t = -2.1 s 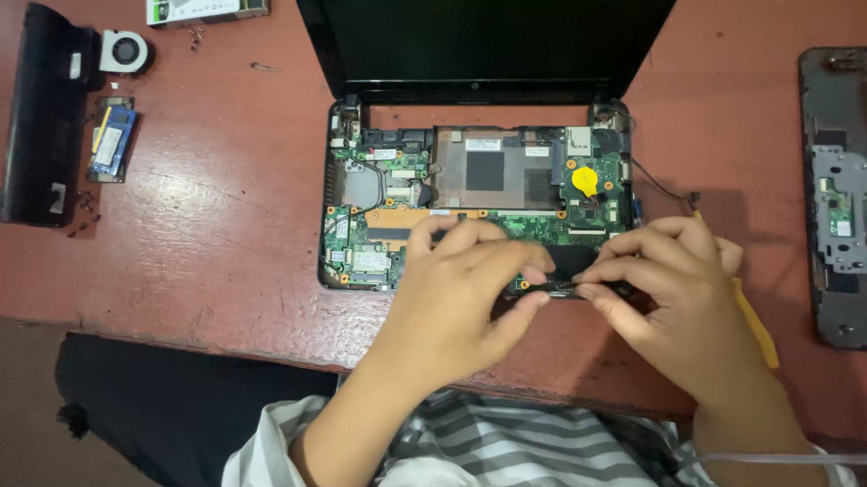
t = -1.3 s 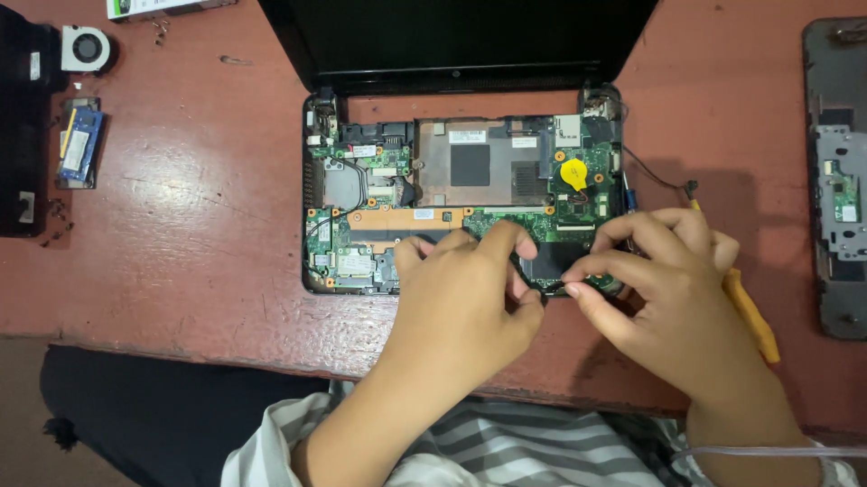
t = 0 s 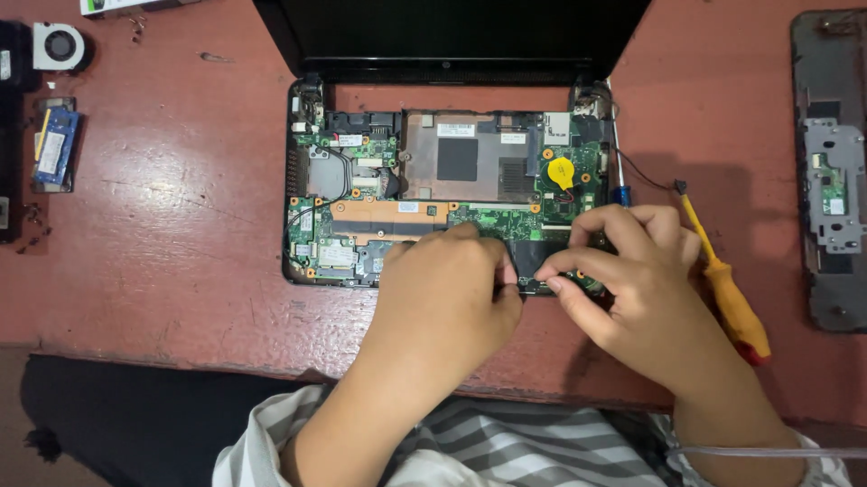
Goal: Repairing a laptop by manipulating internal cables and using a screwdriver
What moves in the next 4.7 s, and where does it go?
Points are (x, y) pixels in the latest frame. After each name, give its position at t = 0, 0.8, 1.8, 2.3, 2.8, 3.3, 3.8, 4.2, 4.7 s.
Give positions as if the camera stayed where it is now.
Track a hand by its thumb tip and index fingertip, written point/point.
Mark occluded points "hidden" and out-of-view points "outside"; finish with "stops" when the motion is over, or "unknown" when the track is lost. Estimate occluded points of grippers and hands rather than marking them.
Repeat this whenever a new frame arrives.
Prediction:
left hand: (505, 282)/(500, 289) (500, 297)/(502, 286) (495, 284)/(504, 279) (495, 290)/(516, 288) (499, 289)/(525, 283) (501, 284)/(504, 276) (503, 285)/(503, 283) (503, 289)/(504, 287) (502, 290)/(510, 280)
right hand: (556, 281)/(544, 285) (542, 292)/(545, 297) (568, 272)/(559, 272) (572, 280)/(556, 294) (563, 284)/(562, 287) (553, 283)/(552, 286) (554, 281)/(555, 291) (550, 283)/(553, 288) (549, 287)/(558, 294)

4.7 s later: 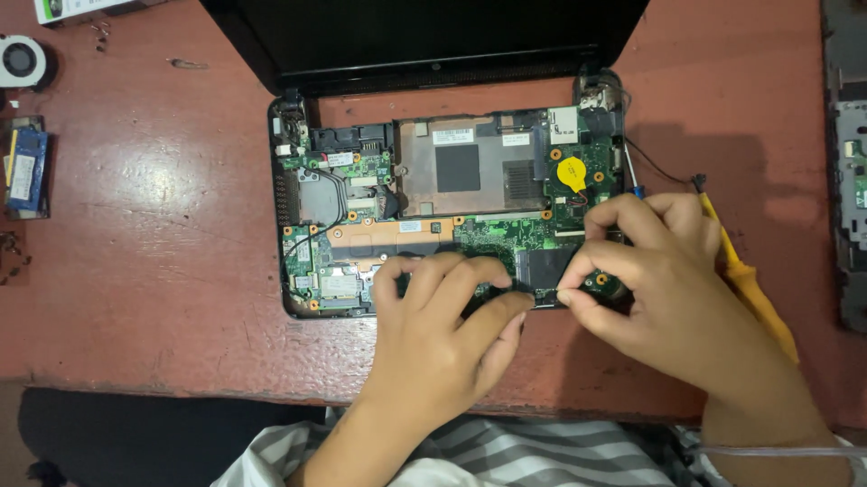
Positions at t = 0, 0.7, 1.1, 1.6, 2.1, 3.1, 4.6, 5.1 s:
yellow screwdriver with red cap: (740, 273) (740, 273) (740, 273) (740, 273) (740, 273) (740, 273) (805, 271) (722, 338)
left hand: (516, 310)/(524, 298) (521, 296)/(511, 314) (520, 311)/(518, 306) (521, 313)/(512, 311) (523, 312)/(518, 302) (513, 300)/(516, 308) (190, 228)/(197, 224) outside
right hand: (564, 296)/(574, 302) (563, 297)/(581, 301) (570, 294)/(575, 297) (572, 297)/(575, 301) (579, 297)/(560, 310) (577, 291)/(563, 307) (787, 283)/(810, 255) (780, 359)/(763, 323)

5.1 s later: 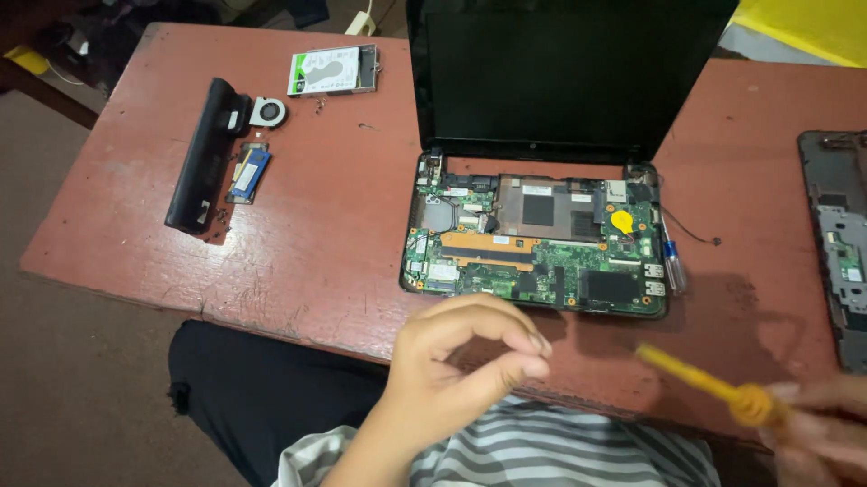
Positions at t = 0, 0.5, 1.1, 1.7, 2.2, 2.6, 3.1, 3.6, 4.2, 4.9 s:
yellow screwdriver with red cap: (752, 405) (715, 456) (703, 448) (692, 438) (686, 433) (682, 425) (686, 402) (850, 312) (698, 309) (684, 303)
left hand: (549, 363)/(535, 357) (556, 393)/(520, 368) (542, 380)/(518, 367) (545, 373)/(510, 353) (542, 367)/(508, 345) (542, 361)/(512, 348) (547, 351)/(531, 310) (570, 312)/(568, 291) (543, 297)/(566, 295) (545, 303)/(568, 302)
right hand: (811, 432)/(791, 398) outside/(754, 462) outside/(737, 453) outside/(730, 450) (713, 474)/(725, 440) outside/(712, 442) (706, 430)/(768, 426) (850, 325)/(857, 304) (722, 298)/(738, 291) (696, 296)/(753, 283)

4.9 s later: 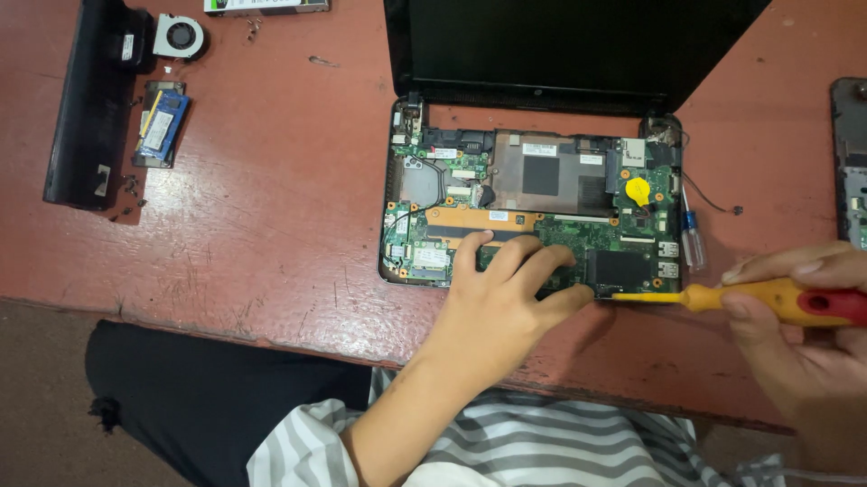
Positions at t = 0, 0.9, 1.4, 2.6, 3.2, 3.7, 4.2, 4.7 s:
yellow screwdriver with red cap: (718, 298) (686, 300) (692, 301) (696, 302) (700, 302) (666, 302) (683, 302) (697, 302)
left hand: (547, 290)/(578, 292) (547, 291)/(579, 287) (547, 302)/(584, 289) (564, 298)/(584, 297) (566, 304)/(570, 292) (558, 300)/(584, 292) stops
right hand: (731, 288)/(809, 279) (678, 313)/(712, 285) (698, 294)/(688, 276) (744, 297)/(696, 248) (768, 297)/(701, 261) (676, 307)/(666, 300) (719, 296)/(684, 258) (793, 298)/(701, 246)

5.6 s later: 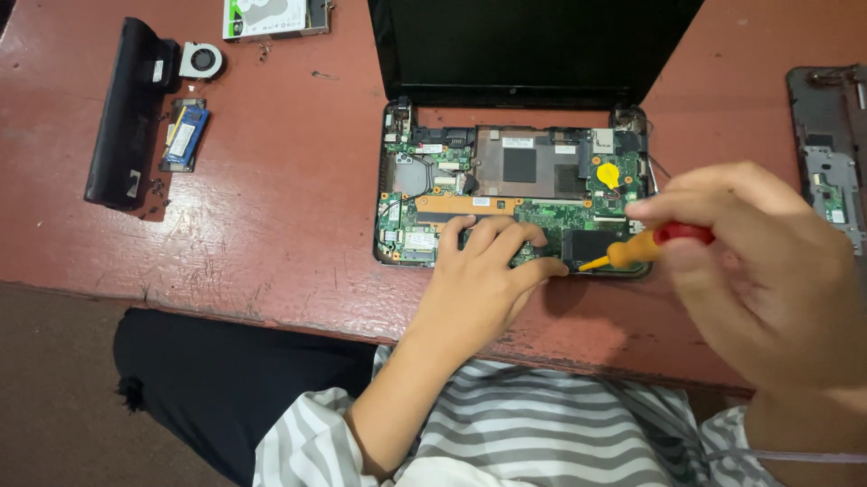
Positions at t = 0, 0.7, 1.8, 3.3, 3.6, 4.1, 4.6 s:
yellow screwdriver with red cap: (633, 250) (622, 255) (627, 251) (630, 249) (620, 267) (641, 259) hidden
right hand: (674, 228)/(634, 212) (632, 231)/(637, 216) (661, 237)/(638, 198) (673, 240)/(636, 195) (611, 272)/(623, 248) (606, 251)/(657, 243) unknown

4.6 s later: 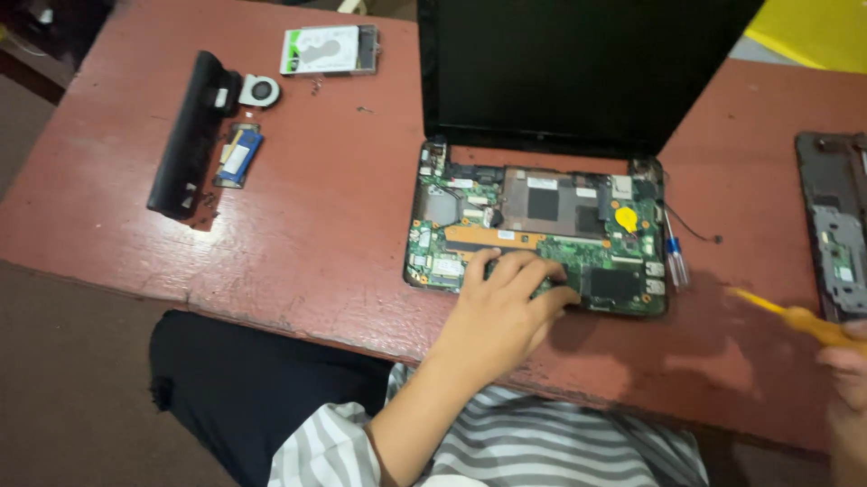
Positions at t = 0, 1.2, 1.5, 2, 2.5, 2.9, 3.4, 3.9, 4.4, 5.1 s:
left hand: (556, 308)/(569, 295) (436, 234)/(431, 194) (436, 239)/(426, 202) stops

